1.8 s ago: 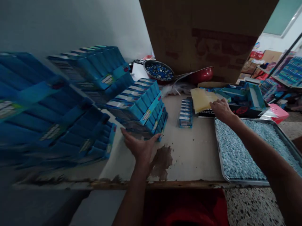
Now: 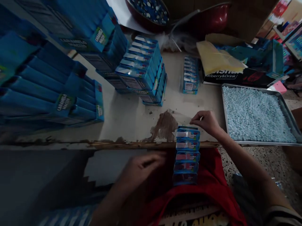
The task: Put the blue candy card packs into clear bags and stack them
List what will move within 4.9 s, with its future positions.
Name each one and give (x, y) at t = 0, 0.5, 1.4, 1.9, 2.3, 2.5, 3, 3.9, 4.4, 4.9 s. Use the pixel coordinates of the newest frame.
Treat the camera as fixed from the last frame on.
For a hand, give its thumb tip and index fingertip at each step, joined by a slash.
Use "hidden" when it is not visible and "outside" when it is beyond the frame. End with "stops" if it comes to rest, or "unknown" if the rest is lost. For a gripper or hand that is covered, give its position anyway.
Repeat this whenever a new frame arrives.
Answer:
blue candy card pack: (187, 156) (187, 156) (187, 156) (187, 156) (187, 156) (187, 156) (187, 156) (184, 151) (184, 149) (182, 149)
clear plastic bag: (184, 113) (182, 108) (191, 108) (193, 111) (193, 111) (190, 114) (186, 101) (187, 99) (184, 103) (182, 102)
left hand: (165, 158)/(167, 151) (182, 117)/(179, 116) (182, 117)/(182, 118) (179, 118)/(179, 119) (179, 122)/(179, 125) (178, 126)/(178, 129) (173, 124)/(175, 126) (168, 130)/(171, 129) (172, 126)/(168, 125) (171, 128)/(172, 125)
right hand: (190, 123)/(192, 124) (184, 116)/(183, 118) (191, 119)/(194, 121) (191, 122)/(196, 124) (193, 122)/(193, 122) (197, 127)/(197, 129) (199, 126)/(196, 129) (197, 131)/(194, 133) (199, 128)/(196, 128) (197, 127)/(197, 125)

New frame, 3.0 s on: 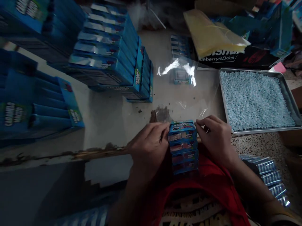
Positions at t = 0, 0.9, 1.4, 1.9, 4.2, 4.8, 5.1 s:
blue candy card pack: (184, 148) (183, 148) (183, 145) (180, 145) (177, 148) (181, 152) (186, 144)
clear plastic bag: (178, 94) (180, 91) (176, 95) (173, 94) (177, 96) (183, 108) (186, 110)
left hand: (166, 124)/(169, 125) (162, 131)/(165, 129) (165, 124)/(161, 123) (165, 125)/(166, 122) (165, 124)/(163, 112) (174, 140)/(173, 141) (176, 133)/(174, 130)
right hand: (197, 122)/(194, 125) (195, 127)/(192, 129) (196, 123)/(193, 123) (194, 121)/(194, 119) (197, 121)/(197, 124) (200, 138)/(199, 140) (201, 130)/(200, 126)

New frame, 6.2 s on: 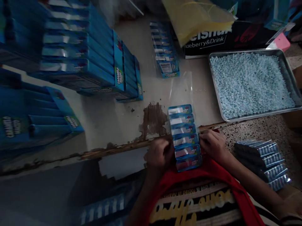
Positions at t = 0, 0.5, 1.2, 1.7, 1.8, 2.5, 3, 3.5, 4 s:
blue candy card pack: (184, 137) (185, 135) (182, 134) (182, 134) (182, 133) (181, 133) (179, 133) (176, 134) (176, 134)
clear plastic bag: (182, 110) (182, 110) (181, 125) (180, 125) (180, 126) (180, 127) (178, 127) (175, 128) (175, 128)
left hand: (170, 143)/(169, 141) (172, 138)/(172, 142) (173, 160)/(173, 159) (171, 157)/(172, 151) (171, 155)/(170, 150) (165, 152)/(167, 156) (163, 149)/(165, 148) (162, 158)/(165, 160) unknown
right hand: (200, 137)/(200, 141) (199, 133)/(200, 138) (203, 151)/(207, 149) (201, 150)/(199, 151) (202, 149)/(198, 151) (200, 149)/(198, 150) (197, 152)/(192, 150) (195, 150)/(200, 156) (204, 155)/(203, 157)

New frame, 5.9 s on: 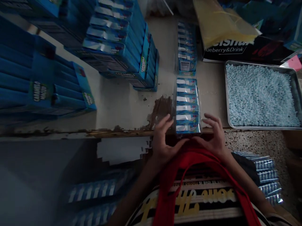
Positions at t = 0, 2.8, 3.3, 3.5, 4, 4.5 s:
blue candy card pack: (187, 106) (187, 27) stops
blue candy card pack: (117, 41) (103, 22) (167, 116) (171, 122) (180, 135) (180, 138)
clear plastic bag: (187, 103) (186, 22) stops
clear plastic bag: hidden hidden (227, 28) (233, 30) (222, 77) (192, 92)
left hand: (185, 137)/(172, 121) (134, 55)/outside (173, 131)/(135, 119) unknown
right hand: (196, 136)/(201, 120) (236, 41)/(234, 23) (239, 36)/(237, 38) (237, 43)/(242, 45) (200, 102)/(205, 100) (183, 106)/(185, 104)

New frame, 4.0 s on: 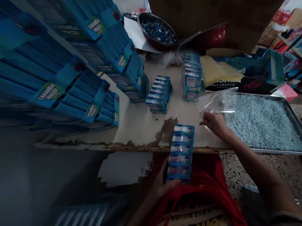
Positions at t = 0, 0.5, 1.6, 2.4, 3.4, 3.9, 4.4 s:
clear plastic bag: (218, 102) (195, 114) (183, 116) (178, 113) (179, 114) (182, 115) (183, 128)
left hand: (178, 179)/(175, 155) (169, 128)/(170, 124) (175, 123)/(175, 126) (167, 127)/(167, 130) (169, 132)/(164, 133) (171, 131)/(169, 130) unknown
right hand: (200, 122)/(205, 121) (186, 126)/(188, 124) (191, 128)/(192, 130) (193, 127)/(192, 133) (195, 133)/(193, 132) (195, 131)/(196, 134) (195, 153)/(197, 157)

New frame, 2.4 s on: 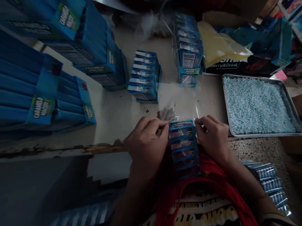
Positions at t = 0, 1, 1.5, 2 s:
blue candy card pack: (184, 149) (186, 143) (185, 141) (184, 145)
clear plastic bag: (178, 104) (178, 104) (179, 104) (183, 119)
right hand: (199, 120)/(197, 126) (198, 125)/(195, 124) (196, 122)/(196, 125) (198, 144)/(199, 149)

